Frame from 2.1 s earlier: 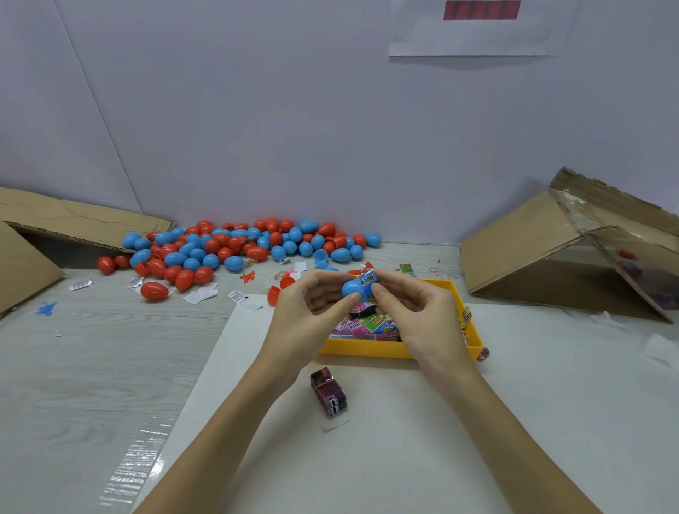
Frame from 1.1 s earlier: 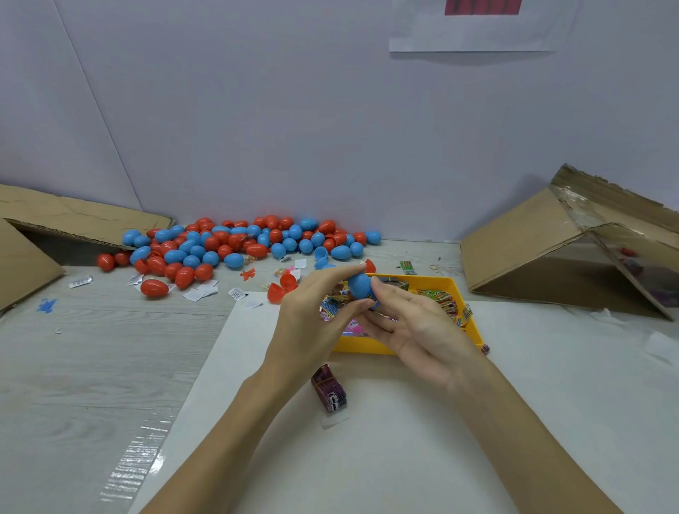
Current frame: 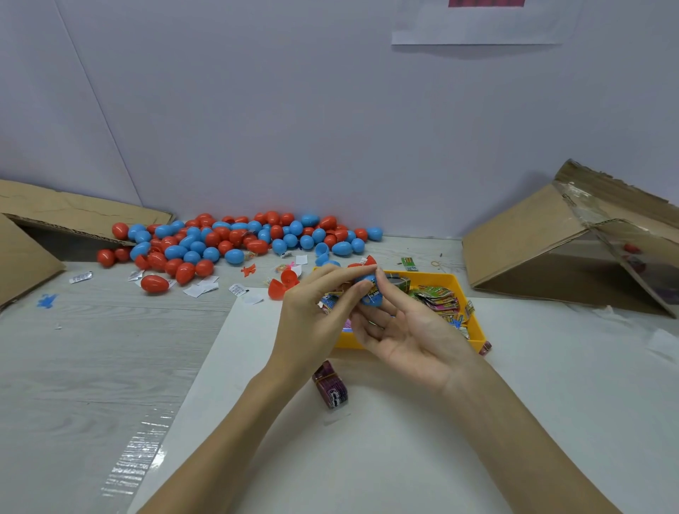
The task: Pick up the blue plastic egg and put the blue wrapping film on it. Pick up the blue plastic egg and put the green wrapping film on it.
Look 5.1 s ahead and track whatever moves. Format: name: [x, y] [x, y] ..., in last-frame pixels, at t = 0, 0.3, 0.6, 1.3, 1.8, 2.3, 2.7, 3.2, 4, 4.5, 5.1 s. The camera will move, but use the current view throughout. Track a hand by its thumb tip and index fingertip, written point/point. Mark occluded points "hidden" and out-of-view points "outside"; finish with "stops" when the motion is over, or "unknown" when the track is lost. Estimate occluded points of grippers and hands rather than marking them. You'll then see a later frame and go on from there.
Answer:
blue plastic egg: [368, 290] [365, 280] [366, 282] [358, 278] [357, 278] [384, 274] outside stops
blue wrapping film: [370, 296] [365, 283] [363, 281] [358, 277] [355, 277] [385, 273] outside stops
blue plastic egg: [279, 246] [279, 246] [279, 246] [279, 246] [279, 246] [279, 246] [279, 246] [300, 251] [341, 261] [364, 281] [340, 275]
left hand: [363, 285]/[369, 262] [354, 278]/[363, 259] [349, 278]/[357, 262] [350, 277]/[348, 256] [344, 271]/[347, 255] [349, 293]/[353, 268] [339, 292]/[342, 286] [294, 243]/[292, 241] [350, 262]/[335, 249] [369, 289]/[367, 261] [352, 267]/[359, 261]
right hand: [372, 270]/[348, 282] [369, 277]/[360, 271] [358, 291]/[368, 266] [369, 282]/[365, 266] [374, 277]/[364, 264] [386, 281]/[388, 272] [501, 221]/[484, 220] [418, 274]/[404, 280] [414, 277]/[403, 283] [376, 282]/[373, 265] [411, 294]/[417, 293]

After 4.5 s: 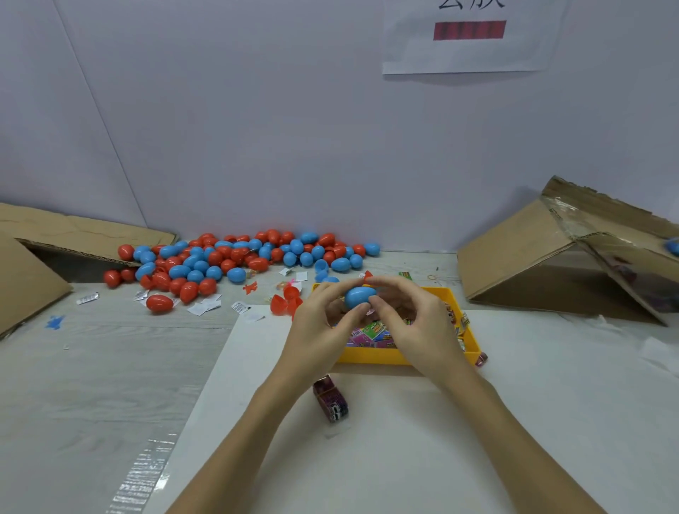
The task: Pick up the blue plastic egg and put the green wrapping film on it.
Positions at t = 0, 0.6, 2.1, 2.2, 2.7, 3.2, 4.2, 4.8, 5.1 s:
blue plastic egg: [361, 297] [338, 292] [335, 304] [334, 302] [334, 300] [356, 300] [355, 292] [357, 285] [360, 289]
green wrapping film: hidden [413, 313] [366, 293] [364, 295] [363, 317] [379, 294] [375, 288] [375, 284] [372, 296]
left hand: [366, 304]/[364, 277] [349, 284]/[356, 277] [358, 282]/[368, 297] [363, 288]/[365, 298] [357, 311]/[359, 303] [362, 299]/[354, 293] [357, 294]/[355, 269] [369, 301]/[359, 267] [365, 305]/[359, 261]
right hand: [373, 297]/[370, 281] [408, 308]/[414, 307] [377, 295]/[372, 280] [375, 295]/[369, 278] [365, 317]/[363, 311] [388, 286]/[381, 292] [376, 292]/[376, 279] [374, 294]/[374, 281] [374, 290]/[356, 287]

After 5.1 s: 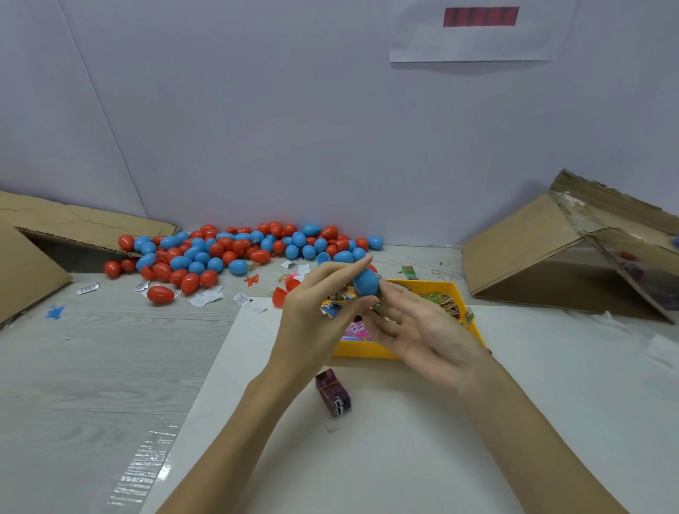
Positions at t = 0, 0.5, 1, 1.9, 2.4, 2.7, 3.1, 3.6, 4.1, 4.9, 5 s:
blue plastic egg: [366, 282] [366, 286] [367, 289] [367, 294] [371, 295] [378, 300] [371, 293] [374, 295] [591, 230] hidden hidden
green wrapping film: [377, 289] [376, 299] [375, 301] [366, 300] [370, 298] [370, 298] [369, 298] [372, 300] [591, 230] hidden hidden
left hand: [370, 299]/[364, 254] [365, 297]/[361, 263] [366, 302]/[365, 270] [355, 310]/[370, 265] [364, 311]/[368, 279] [363, 314]/[377, 284] [368, 310]/[367, 279] [374, 312]/[368, 271] [351, 296]/[349, 288] [344, 296]/[341, 296] [343, 296]/[340, 297]
right hand: [379, 283]/[361, 281] [375, 285]/[354, 289] [371, 288]/[350, 293] [353, 296]/[358, 287] [358, 296]/[368, 283] [363, 302]/[368, 285] [367, 292]/[361, 291] [368, 292]/[367, 282] [546, 217]/[536, 212] [546, 396]/[527, 346] [535, 364]/[521, 336]

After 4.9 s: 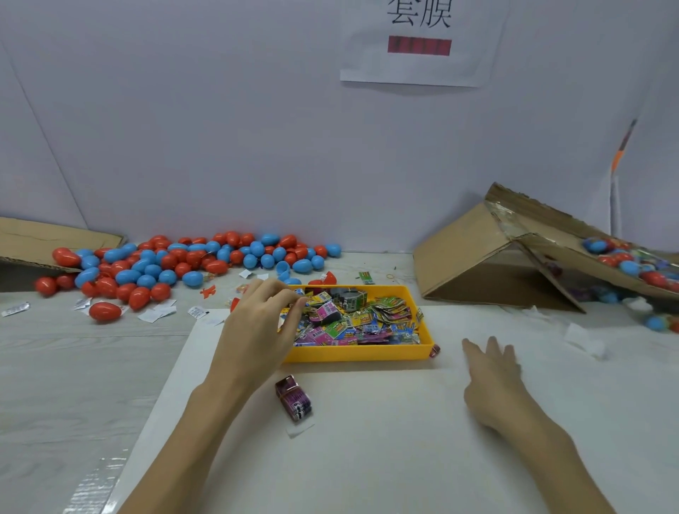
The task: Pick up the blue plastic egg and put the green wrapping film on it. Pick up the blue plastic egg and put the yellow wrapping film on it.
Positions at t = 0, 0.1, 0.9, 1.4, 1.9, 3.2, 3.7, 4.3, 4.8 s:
blue plastic egg: hidden hidden hidden hidden hidden [324, 296] [308, 294] [280, 296] [286, 312]
left hand: [302, 303]/[299, 303] [301, 303]/[299, 304] [273, 298]/[271, 301] [237, 276]/[235, 268] [218, 278]/[221, 259] [322, 304]/[321, 283] [317, 292]/[320, 277] [288, 292]/[301, 289] [303, 307]/[301, 301]
right hand: [486, 384]/[470, 340] [476, 356]/[464, 332] [380, 276]/[374, 276] [356, 306]/[348, 302] [354, 305]/[347, 301] [337, 295]/[329, 281] [319, 310]/[318, 305] [329, 313]/[322, 308] [338, 302]/[331, 299]

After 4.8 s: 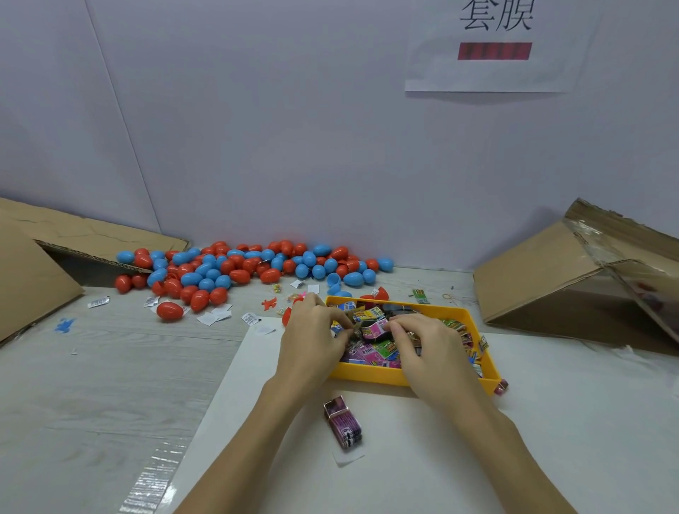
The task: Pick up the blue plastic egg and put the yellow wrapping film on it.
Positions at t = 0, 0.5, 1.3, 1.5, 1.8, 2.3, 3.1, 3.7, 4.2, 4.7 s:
blue plastic egg: [337, 327] [345, 324] [352, 332] [353, 334] [371, 320] [381, 320] [379, 317] [375, 307] stops
yellow wrapping film: [366, 315] [380, 324] [375, 337] [379, 340] [403, 322] [405, 320] [396, 311] [396, 304] [404, 312] [397, 325]
left hand: [355, 323]/[353, 317] [379, 317]/[376, 322] [374, 339]/[376, 334] [376, 338]/[379, 328] [374, 325]/[375, 302] [390, 324]/[385, 308] [390, 326]/[380, 302] [383, 313]/[375, 292] [384, 310]/[377, 292] [377, 308]/[375, 296]
right hand: [393, 322]/[386, 318] [388, 321]/[388, 313] [377, 343]/[370, 333] [379, 343]/[378, 342] [407, 310]/[405, 319] [416, 305]/[412, 315] [394, 315]/[396, 307] [391, 312]/[398, 296] [413, 306]/[406, 303] [404, 308]/[389, 318]

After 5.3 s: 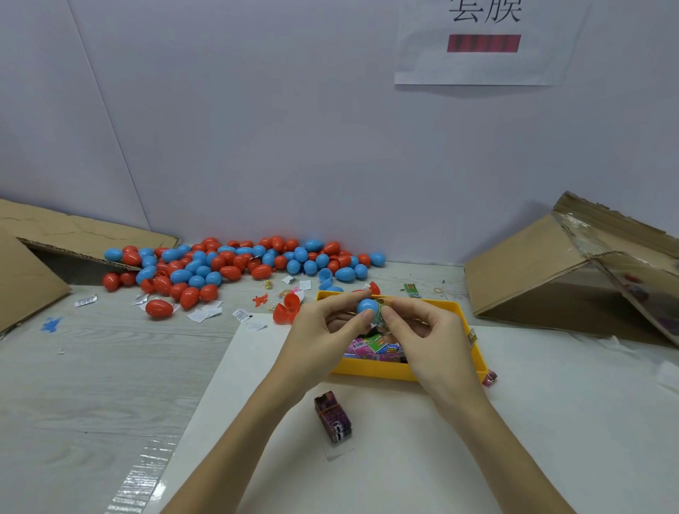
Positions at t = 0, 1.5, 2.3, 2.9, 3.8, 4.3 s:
blue plastic egg: [368, 309] [374, 303] [377, 309] [383, 318] [376, 309] [368, 310]
yellow wrapping film: [381, 317] [383, 313] [382, 320] [382, 319] [373, 312] [367, 315]
left hand: [369, 313]/[369, 288] [374, 313]/[376, 277] [375, 312]/[381, 287] [371, 308]/[383, 291] [373, 321]/[377, 289] [379, 328]/[372, 292]
right hand: [384, 307]/[384, 297] [385, 304]/[372, 299] [381, 305]/[364, 309] [381, 299]/[362, 306] [372, 309]/[366, 308] [364, 310]/[361, 306]

